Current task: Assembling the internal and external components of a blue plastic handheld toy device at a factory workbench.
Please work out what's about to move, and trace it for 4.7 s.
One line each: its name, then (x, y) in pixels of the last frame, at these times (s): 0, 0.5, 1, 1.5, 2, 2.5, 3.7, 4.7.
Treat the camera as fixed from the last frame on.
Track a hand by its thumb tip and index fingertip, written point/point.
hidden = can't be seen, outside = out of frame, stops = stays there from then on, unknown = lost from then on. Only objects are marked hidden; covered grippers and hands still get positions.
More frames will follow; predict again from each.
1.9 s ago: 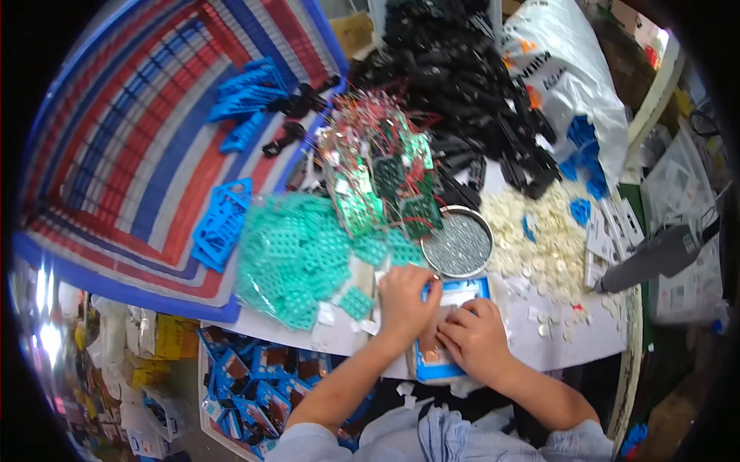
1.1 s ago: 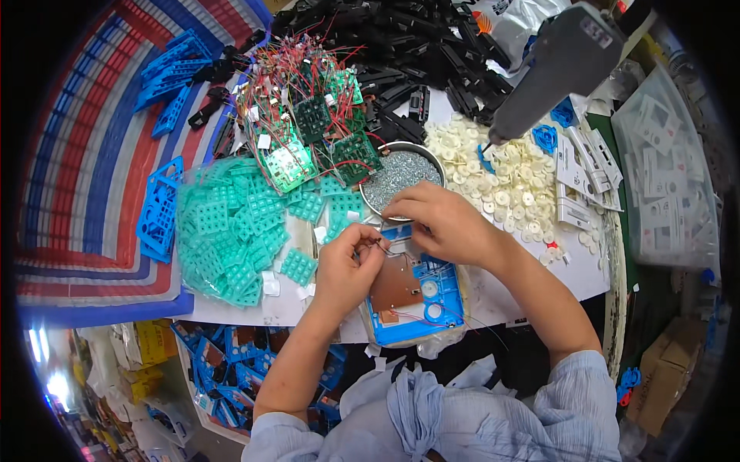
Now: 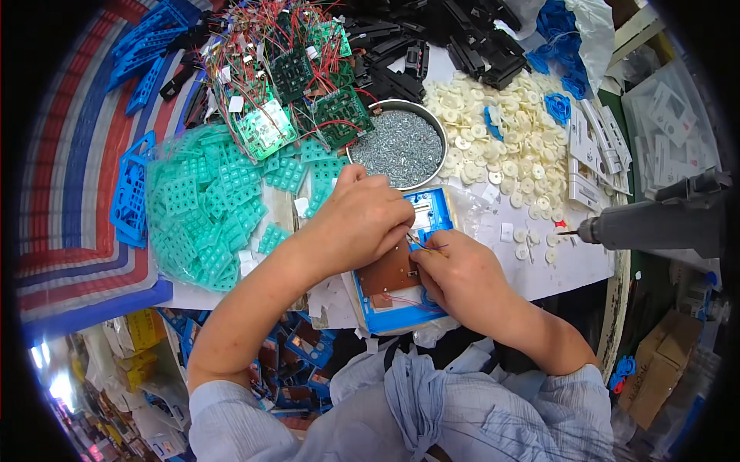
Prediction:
blue toy casing with circuit board and wires: (400, 268) (400, 266) (401, 271) (404, 301) (401, 268) (408, 267) (407, 272) (401, 267)
left hand: (401, 227)/(402, 226) (410, 237)/(405, 232) (406, 235)/(401, 232) (415, 257)/(412, 247) (402, 224)/(399, 217) (405, 222)/(395, 218) (400, 245)/(408, 234) (339, 204)/(335, 197)
right hand: (429, 274)/(427, 265) (429, 275)/(426, 264) (428, 278)/(427, 266) (431, 279)/(429, 268) (440, 252)/(437, 242) (423, 238)/(431, 231) (435, 270)/(416, 240) (386, 210)/(385, 197)

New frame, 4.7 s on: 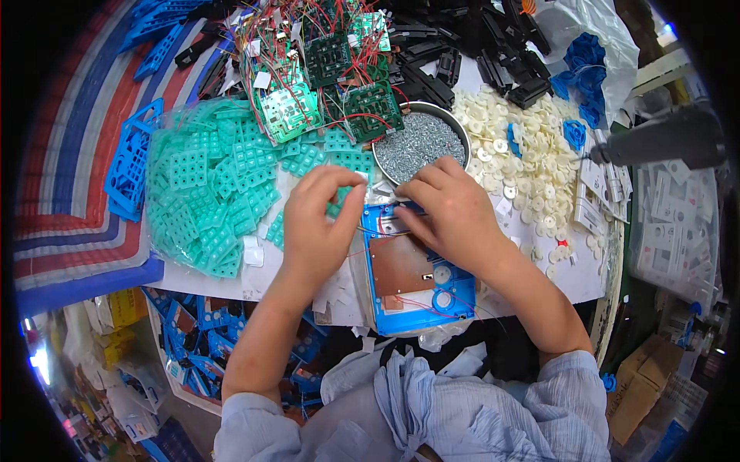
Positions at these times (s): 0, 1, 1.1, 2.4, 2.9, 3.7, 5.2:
black plastic slot piece: (447, 67) (447, 67) (447, 67) (477, 71) (450, 224) (413, 250) (424, 253)
left hand: (363, 199)/(359, 192) (389, 221)/(387, 214) (391, 230)/(390, 222) (386, 263)/(388, 254) (361, 229)/(365, 223) (383, 249)/(385, 237) (382, 269)/(381, 255)
right hand: (406, 211)/(408, 198) (431, 227)/(406, 202) (432, 225)/(405, 198) (469, 76)/(479, 57) (449, 250)/(453, 194) (430, 269)/(419, 223) (422, 269)/(418, 235)

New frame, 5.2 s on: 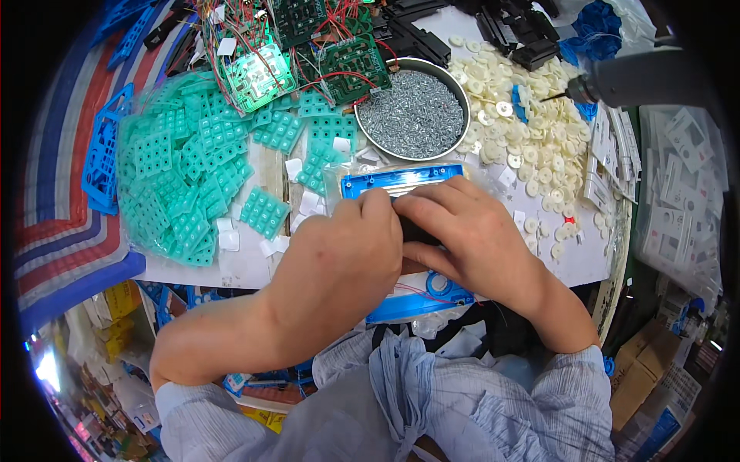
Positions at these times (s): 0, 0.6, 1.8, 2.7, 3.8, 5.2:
black plastic slot piece: (414, 232) (391, 228) (388, 229) (396, 232) stops
left hand: (366, 251)/(365, 235) (373, 218)/(369, 209) (381, 214)/(378, 209) (387, 217)/(375, 212) (382, 219)/(371, 211) (408, 132)/(398, 127)
right hand: (412, 249)/(406, 211) (426, 250)/(404, 215) (432, 250)/(409, 214) (426, 256)/(411, 219) stops

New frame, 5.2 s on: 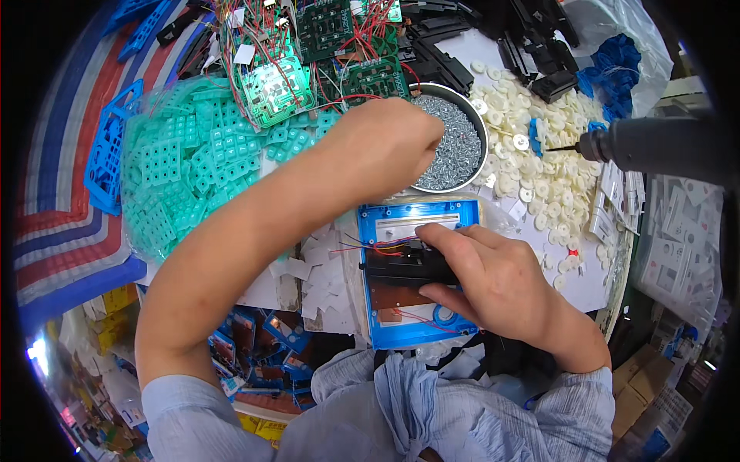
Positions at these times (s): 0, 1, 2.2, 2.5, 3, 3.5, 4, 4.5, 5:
black plastic slot piece: (410, 266) (438, 262) (421, 266) (417, 267) (418, 264) (424, 263) (431, 261) (424, 231) (424, 220)
gray electric screwdriver: (665, 146) (661, 366) (620, 314) (604, 311) (597, 308) (593, 291) (691, 186) stops
left hand: (428, 161)/(418, 154) (418, 289)/(425, 280) (391, 283)/(402, 254) (391, 284)/(401, 252) (394, 280)/(404, 248) (399, 281)/(405, 252) (394, 283)/(404, 253) (388, 251)/(370, 211) (394, 282)/(397, 230)
right hand: (437, 289)/(430, 232) (606, 445)/(626, 363) (565, 377)/(549, 273) (494, 357)/(493, 260) (391, 329)/(433, 270) (397, 319)/(430, 247) (470, 294)/(485, 252) (444, 270)/(434, 217) (442, 245)/(431, 195)

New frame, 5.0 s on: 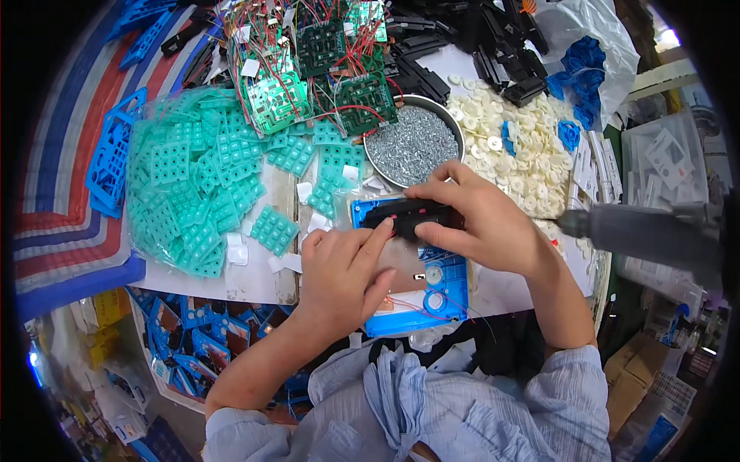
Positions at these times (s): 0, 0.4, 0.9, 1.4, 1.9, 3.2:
black plastic slot piece: (410, 217) (407, 216) (420, 217) (416, 211) hidden (427, 219)
gray electric screwdriver: (653, 234) (653, 234) (653, 234) (627, 171) (643, 242) (572, 196)
left hand: (385, 273)/(387, 224) (386, 273)/(393, 220) (406, 222)/(406, 189) (425, 150)/(424, 147) (464, 234)/(461, 225) (415, 240)/(422, 231)
right hand: (427, 235)/(416, 191) (429, 235)/(418, 192) (684, 226)/(695, 190) (615, 150)/(616, 114) (622, 238)/(620, 212) (464, 192)/(489, 184)

